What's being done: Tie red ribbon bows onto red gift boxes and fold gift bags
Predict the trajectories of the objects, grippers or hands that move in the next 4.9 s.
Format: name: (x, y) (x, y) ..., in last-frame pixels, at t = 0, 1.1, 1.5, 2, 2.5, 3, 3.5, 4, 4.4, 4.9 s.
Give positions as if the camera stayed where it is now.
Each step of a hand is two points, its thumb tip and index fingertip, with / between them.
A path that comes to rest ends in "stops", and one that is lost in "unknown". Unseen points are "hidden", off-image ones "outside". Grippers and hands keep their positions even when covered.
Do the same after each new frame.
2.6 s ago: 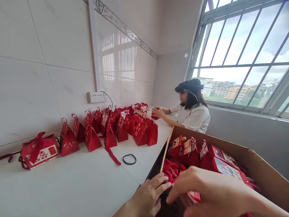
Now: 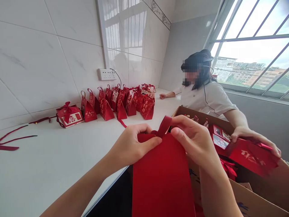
plain red gift bag with loop handle: (162, 178) (161, 177) (164, 170) (169, 173) (170, 171) (171, 171) (170, 174) (169, 173) (169, 176) (170, 174)
left hand: (163, 139)/(154, 144) (163, 143)/(152, 150) (164, 142)/(164, 140) (164, 142)/(157, 149) (166, 146)/(163, 144) (165, 143)/(161, 149) (166, 141)/(165, 146) (165, 141)/(164, 144) (163, 144)/(159, 150) (167, 143)/(166, 143)
right hand: (167, 127)/(165, 129) (165, 139)/(165, 143) (170, 132)/(166, 140) (171, 133)/(169, 142) (172, 132)/(171, 141) (172, 132)/(170, 140) (173, 130)/(171, 140) (173, 129)/(171, 139) (172, 132)/(170, 141) (172, 131)/(170, 138)

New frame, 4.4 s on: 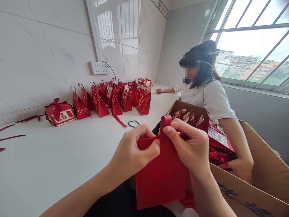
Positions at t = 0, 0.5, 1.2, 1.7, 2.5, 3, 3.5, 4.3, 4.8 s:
plain red gift bag with loop handle: (161, 172) (161, 170) (160, 169) (154, 171) (157, 174) (157, 173) (156, 174) (158, 179) (158, 169)
left hand: (156, 140)/(151, 146) (160, 138)/(159, 138) (163, 142)/(160, 143) (160, 143)/(150, 149) (161, 139)/(155, 143) (159, 139)/(153, 145) (156, 138)/(152, 145) (158, 138)/(155, 138) (147, 124)/(146, 125)
right hand: (164, 126)/(163, 136) (165, 125)/(163, 133) (165, 130)/(163, 136) (162, 131)/(159, 137) (168, 134)/(166, 142) (165, 140)/(166, 144) (163, 142)/(166, 145) (158, 147)/(158, 148) (160, 145)/(159, 146)

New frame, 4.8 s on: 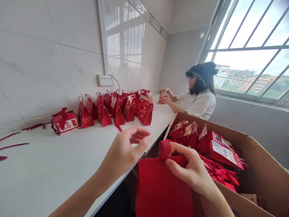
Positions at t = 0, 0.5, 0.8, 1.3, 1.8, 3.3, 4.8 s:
plain red gift bag with loop handle: (163, 188) (163, 195) (164, 202) (164, 201) (166, 199) (154, 167) (215, 177)
left hand: (152, 138)/(151, 139) (158, 149)/(158, 151) (157, 146)/(159, 151) (157, 149)/(157, 152) (156, 144)/(155, 148) (155, 138)/(150, 138) (166, 160)/(171, 162)
right hand: (165, 161)/(163, 162) (164, 163)/(163, 163) (166, 161)/(166, 165) (165, 163)/(163, 164) (168, 162)/(169, 166) unknown

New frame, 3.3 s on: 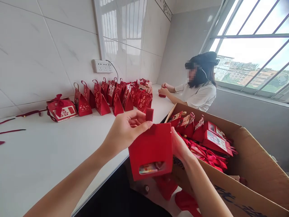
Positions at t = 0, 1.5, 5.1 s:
plain red gift bag with loop handle: (152, 151) (212, 158) (218, 126)
left hand: (154, 123)/(150, 124) (164, 146)/(168, 147) (160, 142)/(167, 137)

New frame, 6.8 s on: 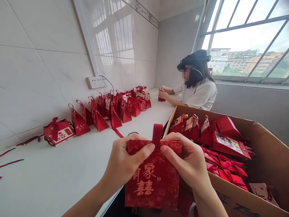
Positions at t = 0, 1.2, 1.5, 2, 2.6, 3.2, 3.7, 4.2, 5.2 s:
red floral gift bag with gold characters: (153, 175) (155, 185) (155, 186) (170, 185) (156, 168) (156, 176) (155, 178) (153, 176) (154, 175)
left hand: (153, 143)/(150, 151) (154, 146)/(152, 147) (153, 144)/(151, 152) (161, 158)/(164, 146) (156, 146)/(153, 146) (149, 135)/(152, 139) (147, 135)/(144, 138) (145, 133)/(144, 136) (158, 144)/(154, 145)
right hand: (162, 146)/(159, 146) (155, 156)/(157, 159) (155, 159)/(158, 162) (148, 143)/(148, 158) (170, 135)/(160, 144) (170, 141)/(171, 145) (167, 147)/(169, 154) (166, 148)/(169, 157) (167, 144)/(170, 152)

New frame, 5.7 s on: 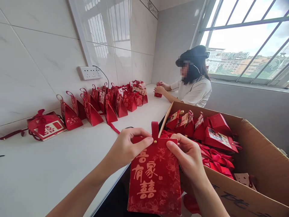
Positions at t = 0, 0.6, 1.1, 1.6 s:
red floral gift bag with gold characters: (155, 176) (156, 184) (159, 183) (159, 180)
left hand: (154, 137)/(153, 144) (153, 133)/(150, 141) (149, 127)/(150, 133) (155, 141)/(153, 148)
right hand: (167, 142)/(170, 150) (162, 148)/(168, 157) (166, 146)/(171, 155) (168, 144)/(172, 152)

